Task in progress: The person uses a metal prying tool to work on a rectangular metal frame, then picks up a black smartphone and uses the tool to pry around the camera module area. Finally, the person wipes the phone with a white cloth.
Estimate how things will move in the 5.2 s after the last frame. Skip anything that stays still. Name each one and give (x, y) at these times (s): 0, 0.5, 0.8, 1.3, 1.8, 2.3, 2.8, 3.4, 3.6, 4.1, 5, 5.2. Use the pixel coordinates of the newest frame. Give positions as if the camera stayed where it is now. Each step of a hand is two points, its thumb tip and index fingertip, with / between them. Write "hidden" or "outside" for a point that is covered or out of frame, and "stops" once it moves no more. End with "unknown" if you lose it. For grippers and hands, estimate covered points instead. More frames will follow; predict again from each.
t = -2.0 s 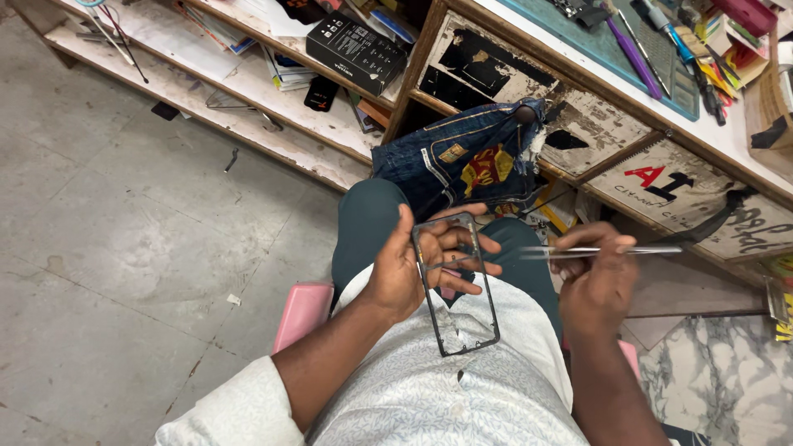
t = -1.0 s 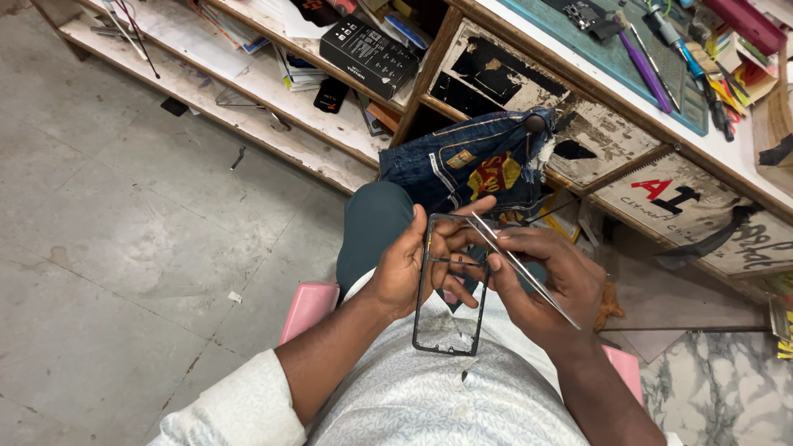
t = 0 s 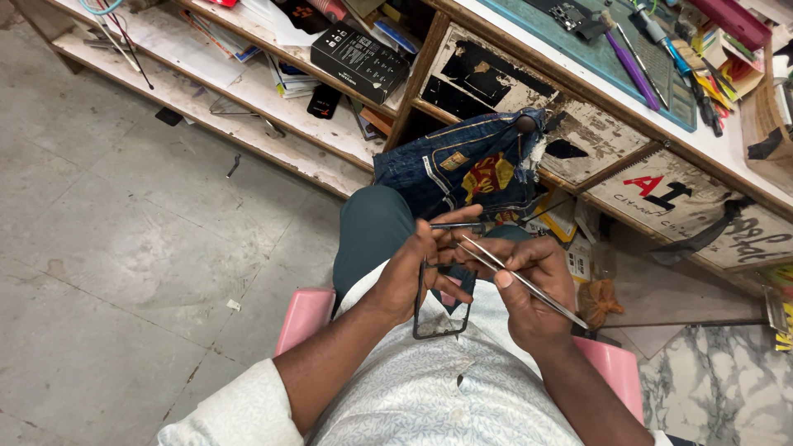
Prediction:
dark rectangular phone frame: (447, 276) (445, 272) (443, 273) (452, 283) (452, 286) (452, 287) (450, 283) (441, 264) (440, 264) (445, 261) (496, 225) (498, 223)
metal tweezers (prying tool): (523, 281) (526, 272) (521, 267) (519, 269) (519, 265) (516, 268) (524, 265) (527, 270) (520, 272) (527, 268) (570, 253) (569, 255)
left hand: (420, 216)/(474, 209) (409, 206)/(463, 199) (393, 199)/(464, 196) (408, 206)/(470, 209) (410, 207)/(472, 212) (411, 209)/(474, 212) (407, 204)/(472, 205) (383, 193)/(450, 183) (383, 193)/(449, 182) (381, 195)/(449, 185) (451, 231)/(468, 219) (456, 237)/(471, 220)
right hand: (502, 273)/(514, 263) (519, 264)/(512, 252) (489, 260)/(502, 245) (485, 252)/(492, 238) (485, 251)/(490, 239) (483, 252)/(488, 241) (488, 255)/(497, 242) (487, 270)/(494, 251) (478, 275)/(487, 256) (485, 267)/(498, 257) (539, 240)/(552, 232) (539, 239)/(551, 232)

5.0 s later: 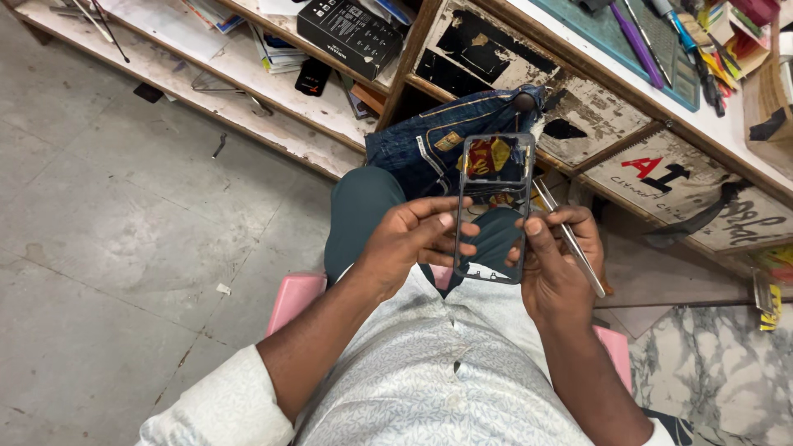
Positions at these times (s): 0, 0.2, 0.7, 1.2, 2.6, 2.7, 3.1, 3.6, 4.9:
metal tweezers (prying tool): (570, 238) (569, 239) (570, 241) (564, 242) (524, 267) (526, 271) (525, 272) (518, 272) (509, 280)
left hand: (447, 214)/(465, 202) (452, 220)/(468, 203) (451, 220)/(467, 204) (449, 218)/(468, 205) (456, 230)/(462, 227) (455, 230)/(461, 227) (458, 232)/(466, 233) (455, 230)/(465, 230) (456, 232)/(461, 226)
right hand: (539, 224)/(552, 215) (538, 223)/(550, 215) (539, 228)/(552, 219) (532, 226)/(544, 220) (491, 253)/(500, 235) (490, 256)/(499, 238) (488, 253)/(499, 251) (481, 246)/(495, 247) (475, 253)/(496, 260)

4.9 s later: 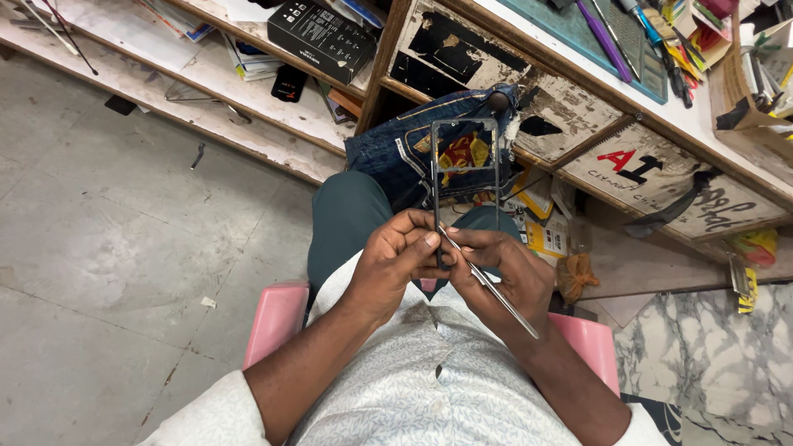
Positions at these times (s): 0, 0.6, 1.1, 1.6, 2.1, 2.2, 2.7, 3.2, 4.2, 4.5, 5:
dark rectangular phone frame: (467, 196) (464, 194) (466, 191) (464, 195) (463, 195) (461, 195) (457, 191) (463, 190) (456, 190) (459, 189) (452, 189)
right hand: (453, 256)/(475, 262) (450, 251)/(468, 254) (456, 255)/(480, 265) (456, 257)/(484, 268) (454, 254)/(478, 266) (451, 254)/(473, 262) (442, 253)/(457, 253) (453, 256)/(473, 261) (446, 254)/(460, 256) (446, 254)/(465, 260) (441, 251)/(459, 257)

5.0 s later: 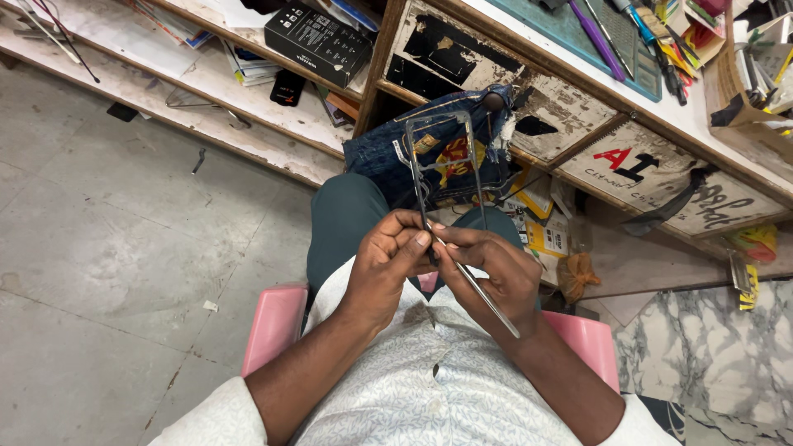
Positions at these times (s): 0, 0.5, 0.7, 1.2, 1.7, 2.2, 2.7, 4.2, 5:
dark rectangular phone frame: (449, 190) (455, 188) (457, 189) (452, 190) (458, 192) (464, 192) (479, 197) (446, 172) (449, 179)
metal tweezers (prying tool): (472, 279) (481, 279) (484, 283) (478, 282) (482, 282) (494, 285) (470, 257) (525, 242) (531, 248)
left hand: (423, 232)/(429, 228) (427, 235)/(433, 227) (428, 236)/(435, 230) (426, 234)/(433, 228) (430, 236)/(438, 231) (434, 236)/(440, 232) (437, 239)/(442, 234) (415, 214)/(421, 208) (414, 214)/(423, 204)
right hand: (438, 251)/(456, 256) (446, 251)/(462, 255) (448, 253)/(464, 255) (441, 251)/(462, 259) (446, 250)/(465, 257) (463, 232)/(452, 227) (449, 234)/(453, 227) (484, 232)/(475, 228) (490, 236)/(487, 239)

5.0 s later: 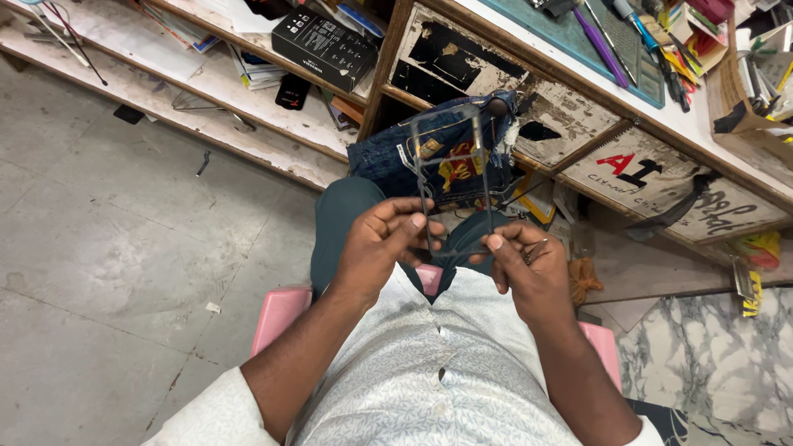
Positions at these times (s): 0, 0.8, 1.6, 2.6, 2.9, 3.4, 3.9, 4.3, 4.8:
dark rectangular phone frame: (454, 182) (452, 201) (454, 208) stops
metal tweezers (prying tool): (534, 250) (545, 251) (489, 270) (485, 274) (487, 272) stops
left hand: (419, 216)/(428, 206) (418, 219)/(423, 209) (424, 230)/(427, 225) (430, 236)/(435, 233) stops
right hand: (494, 239)/(490, 241) (502, 237)/(497, 245) (451, 252)/(458, 226) (448, 256)/(450, 236) (448, 255)/(452, 237) (450, 257)/(457, 244) stops

